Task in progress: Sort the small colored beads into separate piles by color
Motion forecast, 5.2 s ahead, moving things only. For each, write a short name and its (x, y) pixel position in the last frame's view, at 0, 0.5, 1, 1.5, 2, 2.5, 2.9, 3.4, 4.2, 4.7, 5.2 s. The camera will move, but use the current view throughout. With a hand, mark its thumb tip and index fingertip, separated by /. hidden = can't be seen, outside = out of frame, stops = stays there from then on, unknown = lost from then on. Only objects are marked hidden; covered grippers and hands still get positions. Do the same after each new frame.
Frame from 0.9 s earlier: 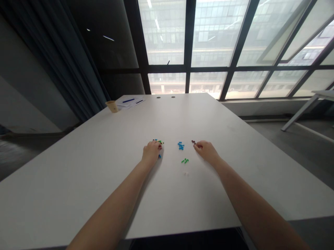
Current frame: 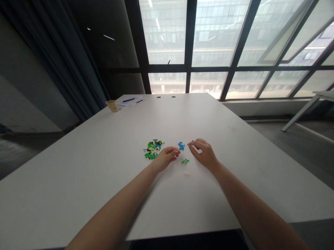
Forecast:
white bead: (178, 153) (179, 156) (183, 168) (184, 175) (184, 175) (184, 175) (184, 175) (184, 175) hidden hidden hidden
blue bead: hidden hidden hidden hidden hidden hidden (179, 150) (180, 153) (181, 152) (184, 147) (184, 146)
left hand: (178, 151)/(179, 153) (181, 155)/(182, 158) (177, 149)/(179, 152) (169, 144)/(171, 145) (159, 147)/(161, 148) (165, 147)/(166, 147) (178, 151)/(179, 149) (179, 154)/(181, 151) (182, 153)/(181, 152) (169, 144)/(169, 143) (157, 145)/(161, 143)
right hand: (191, 147)/(188, 147) (183, 156)/(180, 156) (183, 167)/(182, 169) (185, 157)/(185, 162) (195, 143)/(202, 150) (198, 141)/(202, 149) (197, 142)/(202, 149) (197, 142)/(202, 149) (184, 153)/(182, 153) (187, 149)/(185, 149) (190, 152)/(185, 150)

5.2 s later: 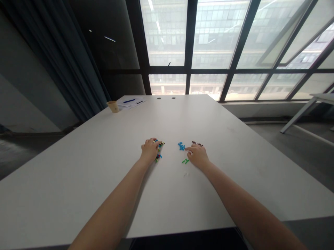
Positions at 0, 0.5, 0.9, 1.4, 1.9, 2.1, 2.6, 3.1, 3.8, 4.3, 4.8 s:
brown bead: hidden hidden hidden (177, 149) (177, 150) (178, 151) (185, 148) (203, 146) (201, 147) hidden hidden
blue bead: hidden hidden hidden hidden hidden hidden hidden (161, 156) (161, 156) (169, 154) (177, 152)
left hand: (158, 146)/(162, 143) (161, 146)/(164, 146) (164, 146)/(165, 147) (177, 149)/(178, 146) (177, 149)/(179, 146) (178, 149)/(180, 147) (179, 150)/(181, 148) (158, 161)/(153, 156) (159, 156)/(158, 156) (163, 157)/(165, 158) (178, 153)/(176, 152)
right hand: (190, 153)/(185, 150) (192, 150)/(188, 149) (193, 148)/(190, 148) (193, 148)/(190, 148) (194, 144)/(191, 145) (189, 147)/(186, 144) (187, 148)/(184, 147) (204, 147)/(204, 147) (203, 146)/(202, 147) (201, 146)/(201, 147) (200, 145)/(200, 147)

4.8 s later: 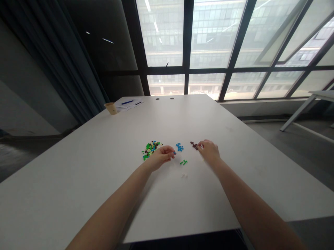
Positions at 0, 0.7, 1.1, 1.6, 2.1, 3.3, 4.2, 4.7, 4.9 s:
blue bead: (174, 153) (176, 155) (183, 150) (184, 150) (183, 149) hidden hidden hidden hidden
green bead: hidden hidden hidden hidden hidden (176, 154) (183, 154) (181, 160) (181, 161)
left hand: (175, 154)/(173, 153) (177, 155)/(177, 156) (174, 152)/(175, 151) (161, 154)/(163, 155) (161, 153)/(164, 153) (176, 155)/(177, 151) (169, 151)/(170, 149) (162, 156)/(163, 155) (160, 154)/(163, 157)
right hand: (198, 145)/(199, 148) (179, 158)/(176, 155) (185, 151)/(183, 150) (186, 151)/(185, 150) (188, 152)/(185, 151) (181, 154)/(178, 152) (184, 155)/(182, 154) (186, 158)/(182, 160) (187, 157)/(181, 160)

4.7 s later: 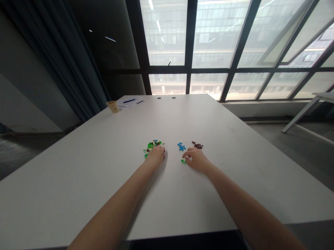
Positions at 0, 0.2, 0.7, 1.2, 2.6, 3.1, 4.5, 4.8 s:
left hand: (163, 155)/(165, 154) (161, 154)/(164, 156) (168, 149)/(171, 148) (173, 156)/(180, 153) (172, 152)/(171, 153) (160, 153)/(162, 156) (178, 151)/(175, 151) (178, 153)/(175, 150)
right hand: (187, 158)/(183, 159) (188, 157)/(183, 159) (191, 150)/(186, 150) (189, 151)/(184, 152) (187, 149)/(186, 149) (187, 149)/(187, 149) (185, 153)/(182, 152) (180, 154)/(180, 154)

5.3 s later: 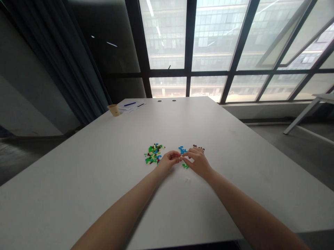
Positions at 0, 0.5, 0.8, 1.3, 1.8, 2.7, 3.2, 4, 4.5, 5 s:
cream bead: (181, 157) (182, 157) (182, 157) (208, 147) (210, 162) hidden hidden hidden hidden hidden
green bead: hidden hidden hidden hidden hidden (180, 155) (182, 157) (190, 166) stops
left hand: (183, 159)/(180, 156) (183, 159)/(181, 158) (182, 158)/(181, 157) (160, 154)/(162, 154) (160, 153)/(162, 153) (180, 155)/(180, 154) (183, 158)/(182, 158) (168, 153)/(169, 153) (156, 159)/(159, 157) unknown
right hand: (183, 158)/(182, 158) (183, 158)/(183, 159) (183, 157)/(183, 158) (208, 145)/(207, 146) (214, 161)/(213, 163) (190, 156)/(190, 157) (184, 159)/(183, 159) (193, 168)/(191, 168) (190, 162)/(190, 164) (190, 162)/(190, 165)

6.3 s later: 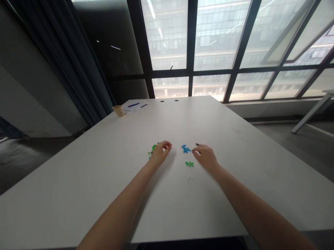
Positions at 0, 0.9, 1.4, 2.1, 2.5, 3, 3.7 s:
blue bead: hidden hidden (184, 154) (185, 154) (193, 149) (191, 151) (191, 151)
left hand: (172, 147)/(172, 148) (165, 155)/(166, 156) (183, 151)/(183, 154) (186, 153)/(185, 158) (175, 150)/(175, 150) (164, 156)/(165, 154) (163, 159)/(164, 158)
right hand: (194, 152)/(192, 153) (192, 151)/(192, 152) (193, 150)/(192, 152) (188, 156)/(184, 155) (194, 150)/(192, 151) (195, 151)/(192, 151) (197, 150)/(193, 150)

